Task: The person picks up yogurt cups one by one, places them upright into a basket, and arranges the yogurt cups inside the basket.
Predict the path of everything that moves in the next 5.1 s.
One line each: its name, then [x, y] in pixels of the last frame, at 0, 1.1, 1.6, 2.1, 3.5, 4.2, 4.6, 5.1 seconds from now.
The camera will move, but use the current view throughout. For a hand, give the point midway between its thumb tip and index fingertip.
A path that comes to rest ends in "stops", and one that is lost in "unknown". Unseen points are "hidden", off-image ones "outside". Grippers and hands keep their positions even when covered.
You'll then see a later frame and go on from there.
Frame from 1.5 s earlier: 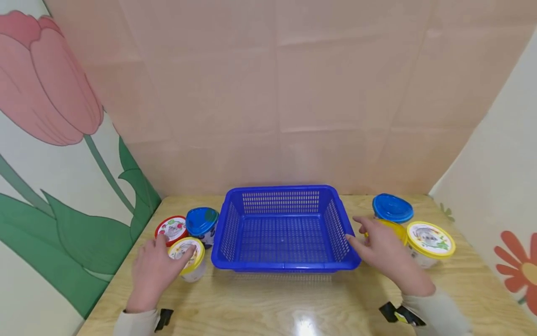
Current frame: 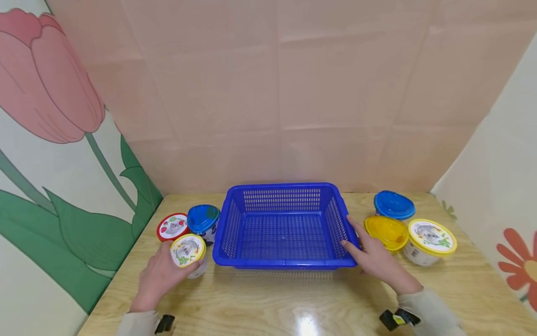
small yogurt cup with yellow-rimmed lid: [190, 256] [193, 256] [194, 247] [196, 232] [240, 197] [251, 204] [252, 207] [253, 209]
left hand: [197, 255] [199, 254] [200, 241] [203, 225] [248, 192] [257, 197] [261, 200] [261, 203]

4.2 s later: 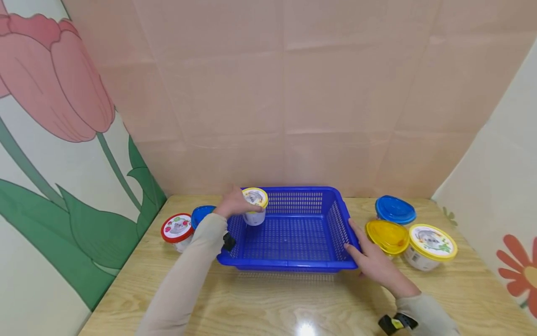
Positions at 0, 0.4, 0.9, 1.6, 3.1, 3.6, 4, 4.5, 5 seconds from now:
left hand: [261, 199] [264, 202] [264, 205] [264, 209] [259, 198] [228, 203] [200, 219] [188, 228] [189, 229]

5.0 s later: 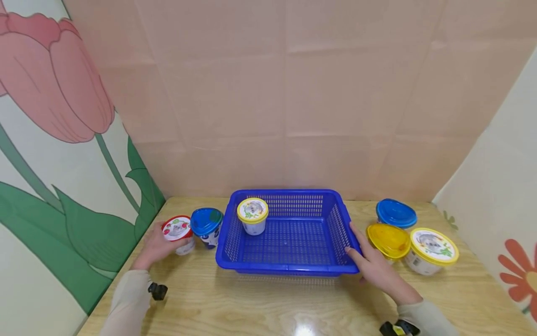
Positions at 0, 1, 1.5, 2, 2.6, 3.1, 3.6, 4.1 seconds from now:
yogurt cup with red-rimmed lid: [180, 234] [179, 234] [176, 234] [172, 232] [172, 223] [174, 218] [175, 212] [185, 210]
left hand: [188, 231] [186, 229] [183, 229] [177, 227] [179, 218] [180, 212] [182, 207] [192, 205]

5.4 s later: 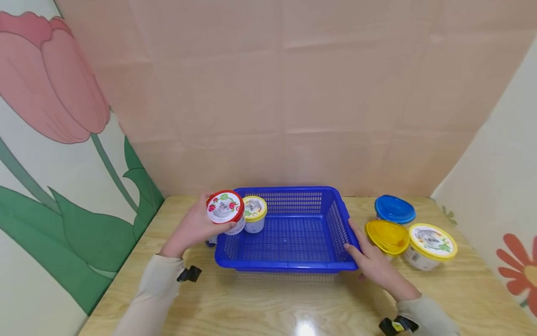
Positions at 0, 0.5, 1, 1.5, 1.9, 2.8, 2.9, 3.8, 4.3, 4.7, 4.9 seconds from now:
yogurt cup with red-rimmed lid: [227, 212] [238, 215] [244, 225] [248, 233] [250, 236] stops
left hand: [236, 209] [248, 211] [252, 220] [256, 226] [258, 231] [260, 238] stops

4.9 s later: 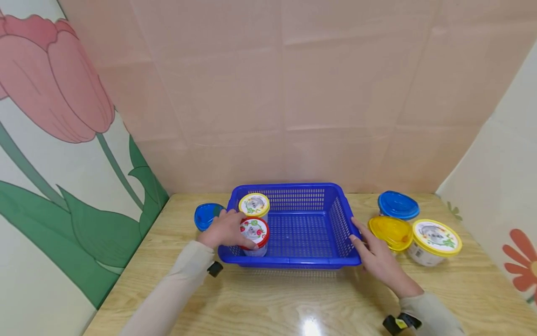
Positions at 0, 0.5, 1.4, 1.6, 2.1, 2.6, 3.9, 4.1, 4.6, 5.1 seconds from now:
yogurt cup with blue and green lid: [206, 217] [206, 217] [206, 217] [206, 217] [213, 222] [213, 222] [210, 220] [209, 218] [208, 210] [208, 202]
left hand: [262, 232] [241, 212] [216, 208] [217, 208] [219, 210] [218, 211] [217, 208] [215, 207] [212, 198] [212, 191]

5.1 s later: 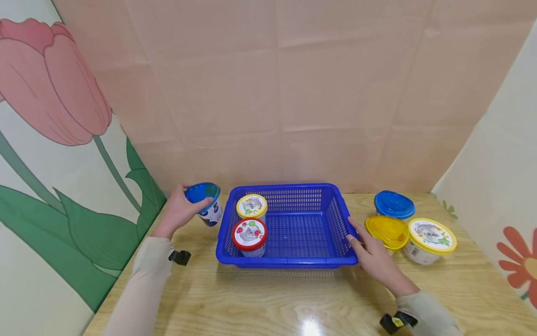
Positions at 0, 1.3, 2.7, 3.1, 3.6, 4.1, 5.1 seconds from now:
yogurt cup with blue and green lid: [206, 203] [236, 188] [277, 196] [279, 201] [281, 206] stops
left hand: [210, 192] [242, 178] [283, 187] [287, 191] [290, 193] [290, 197] [289, 197]

